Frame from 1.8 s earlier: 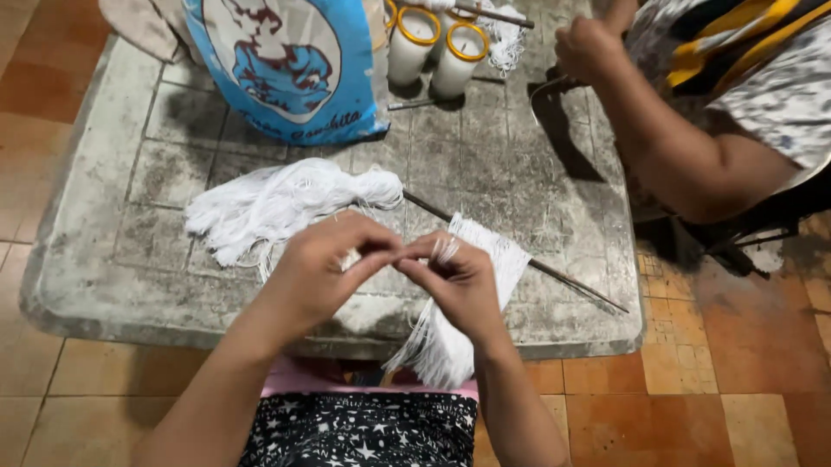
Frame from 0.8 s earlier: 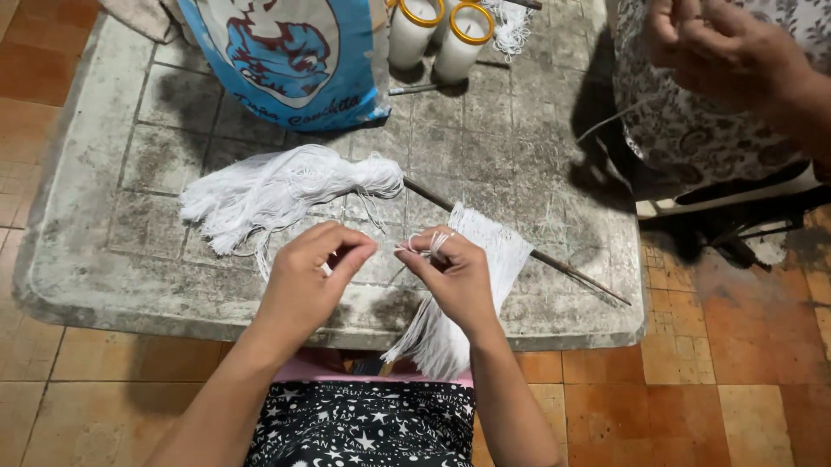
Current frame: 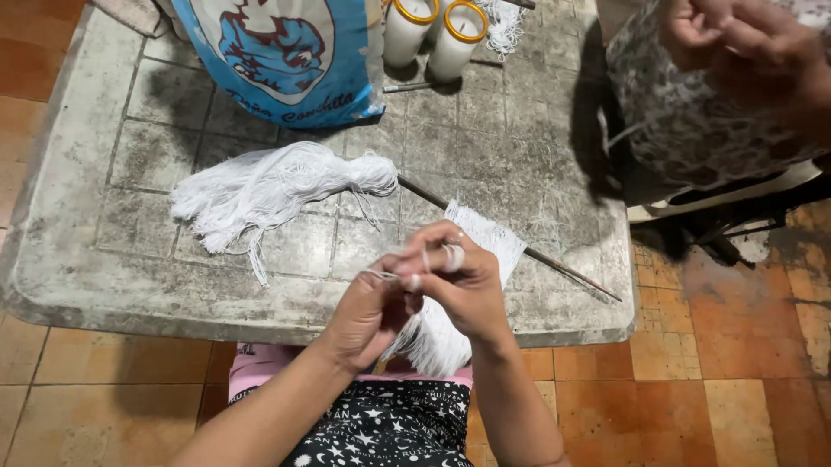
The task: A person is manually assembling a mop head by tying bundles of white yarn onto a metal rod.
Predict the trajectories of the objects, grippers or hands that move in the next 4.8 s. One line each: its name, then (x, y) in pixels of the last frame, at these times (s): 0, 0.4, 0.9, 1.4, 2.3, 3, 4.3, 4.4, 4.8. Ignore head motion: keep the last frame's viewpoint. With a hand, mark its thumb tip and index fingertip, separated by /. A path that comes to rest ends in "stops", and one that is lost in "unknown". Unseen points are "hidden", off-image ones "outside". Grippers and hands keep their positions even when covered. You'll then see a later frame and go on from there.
bunch of white yarn loops: (451, 257) (472, 254) (484, 250) (470, 256) (451, 262) stops
white yarn strand: (387, 275) (402, 293) (441, 267) (435, 258) (429, 263) (421, 263) (398, 262) stops
left hand: (416, 275)/(407, 270) (429, 270)/(438, 262) (447, 325)/(440, 327) (427, 253)/(423, 258) (422, 261)/(417, 263) (421, 266)/(418, 264) (384, 245)/(384, 234) (383, 247)/(383, 235) (374, 245)/(370, 231)
right hand: (403, 278)/(404, 268) (428, 271)/(429, 262) (443, 250)/(445, 246) (431, 260)/(438, 259) (425, 269)/(426, 271) (428, 260)/(426, 263) (413, 269)/(408, 269) (412, 268)/(408, 268) (412, 262)/(409, 264)

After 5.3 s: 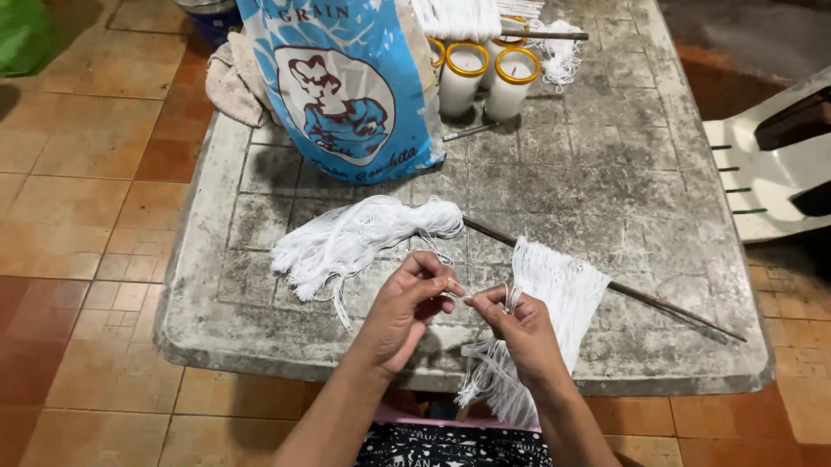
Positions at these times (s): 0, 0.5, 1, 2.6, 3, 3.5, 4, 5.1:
bunch of white yarn loops: (510, 301) (494, 316) (505, 312) (498, 310) (508, 312) (474, 312) (491, 310) (526, 294)
white yarn strand: (465, 297) (471, 302) (471, 314) hidden hidden hidden hidden hidden
left hand: (449, 283)/(436, 273) (465, 299)/(462, 283) (465, 307)/(458, 287) unknown
right hand: (475, 304)/(474, 308) (490, 294)/(480, 299) (482, 314)/(487, 319) (535, 274)/(499, 273) (542, 273)/(518, 270) (456, 269)/(467, 265) (474, 269)/(477, 265) (573, 249)/(539, 235)

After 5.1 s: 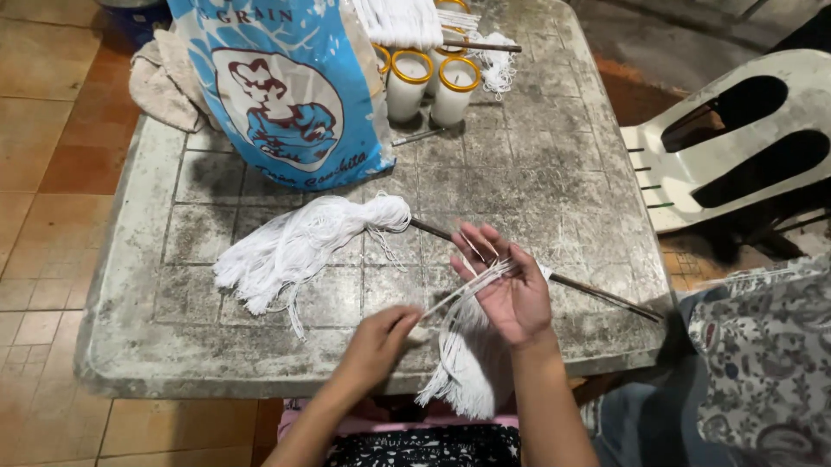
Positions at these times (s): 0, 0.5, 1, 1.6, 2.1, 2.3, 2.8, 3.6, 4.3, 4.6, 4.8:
bunch of white yarn loops: (473, 288) (426, 248) (495, 343) (532, 251) (416, 288) (433, 297) (434, 296) (391, 278) (528, 263) (540, 267) (543, 268)
white yarn strand: (387, 249) (397, 257) (415, 301) (438, 267) (358, 293) (357, 297) (347, 294) (369, 277) (430, 281) stops
left hand: (414, 318)/(427, 318) (387, 241)/(394, 234) (371, 227)/(383, 219) (371, 287)/(390, 268) (332, 298)/(332, 292) (357, 308)/(345, 305) (338, 293)/(330, 294) (363, 287)/(365, 276) (369, 299)/(372, 303) (357, 295)/(363, 292) (360, 294)/(357, 297)
right hand: (513, 242)/(482, 231) (397, 266)/(409, 258) (483, 373)/(482, 378) (505, 256)/(503, 248) (384, 301)/(385, 289) (363, 302)/(365, 289) (363, 297)/(369, 293) (367, 297)/(365, 287) (495, 260)/(498, 256) (509, 265)/(512, 264) (511, 264)/(515, 263)

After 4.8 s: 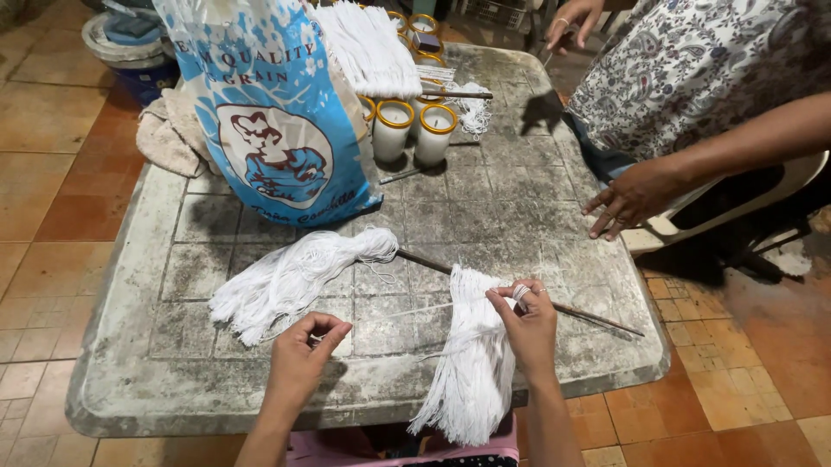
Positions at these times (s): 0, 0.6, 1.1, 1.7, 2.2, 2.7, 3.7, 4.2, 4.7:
bunch of white yarn loops: (521, 296) (520, 297) (524, 301) (523, 304) (473, 313) (484, 319) (464, 297) (445, 328) (476, 335)
white yarn strand: (418, 310) (415, 312) (413, 316) (412, 318) (423, 327) (442, 323) (411, 304) (393, 348) (382, 368)
left hand: (346, 328)/(344, 331) (336, 328)/(331, 332) (329, 333)/(331, 334) (327, 335)/(328, 336) (404, 338)/(409, 331) (437, 328)/(433, 321) (405, 306)/(400, 307) (402, 349)/(415, 344) (406, 350)/(412, 341)
right hand: (491, 293)/(495, 293) (493, 297)/(496, 296) (495, 300)/(497, 301) (497, 305)/(500, 307) (454, 312)/(442, 317) (435, 330)/(440, 329) (419, 311)/(418, 310) (398, 339)/(394, 336) (424, 351)/(421, 350)

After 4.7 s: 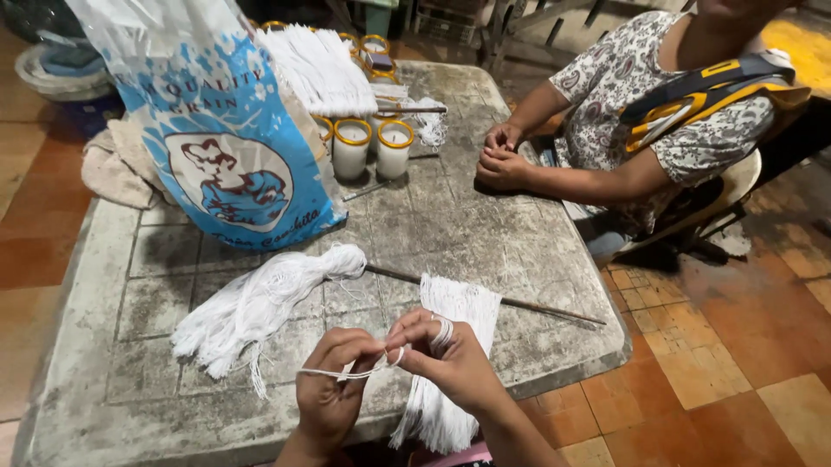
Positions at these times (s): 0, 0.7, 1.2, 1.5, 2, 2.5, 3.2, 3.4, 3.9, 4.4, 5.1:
bunch of white yarn loops: (441, 332) (433, 330) (446, 319) (441, 317) (435, 315) (443, 318) (441, 313) (450, 314) (436, 298) (391, 323) (402, 338)
white yarn strand: (353, 374) (356, 370) (402, 339) (403, 332) (407, 318) (408, 316) (393, 315) (392, 312) (400, 305) hidden hidden
left hand: (375, 353)/(380, 344) (380, 355)/(386, 339) (401, 350)/(393, 338) (397, 338)/(395, 339) (397, 331)/(395, 323) (400, 324)/(401, 320) (378, 307)/(378, 309) (372, 303)/(375, 307) (392, 309)/(393, 317) (375, 308)/(382, 300) (413, 343)/(405, 325)
right hand: (394, 353)/(390, 352) (391, 355)/(393, 351) (403, 337)/(404, 328) (401, 334)/(402, 328) (408, 329)/(407, 321) (406, 327)/(407, 324) (410, 320)/(409, 322) (412, 311)/(408, 314) (402, 311)/(398, 307) (398, 309)/(393, 325) (418, 300)/(385, 292)

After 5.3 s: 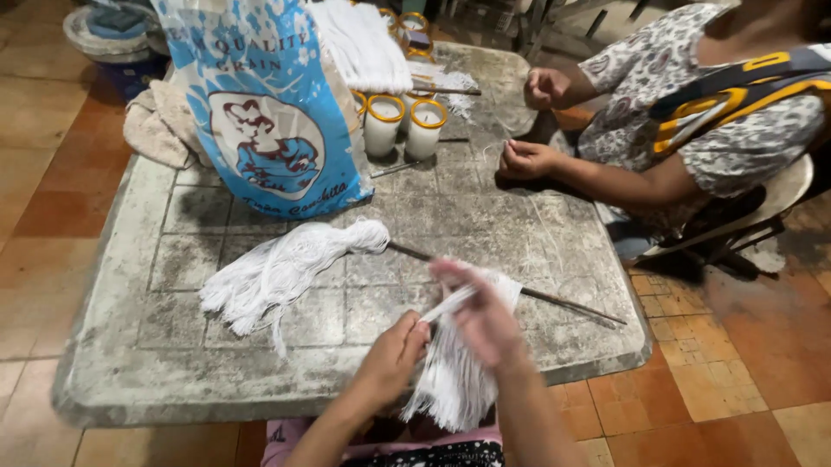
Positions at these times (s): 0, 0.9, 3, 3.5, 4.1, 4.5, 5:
bunch of white yarn loops: (448, 305) (452, 294) hidden hidden (687, 274) (451, 269) (409, 270)
left hand: (423, 323)/(429, 333) (369, 293)/(369, 284) (358, 266)/(362, 261) (359, 267)/(364, 261) (363, 264)/(366, 259) (363, 261)/(363, 246) (348, 250)/(356, 241)
right hand: (472, 270)/(449, 267) (382, 274)/(392, 265) unknown

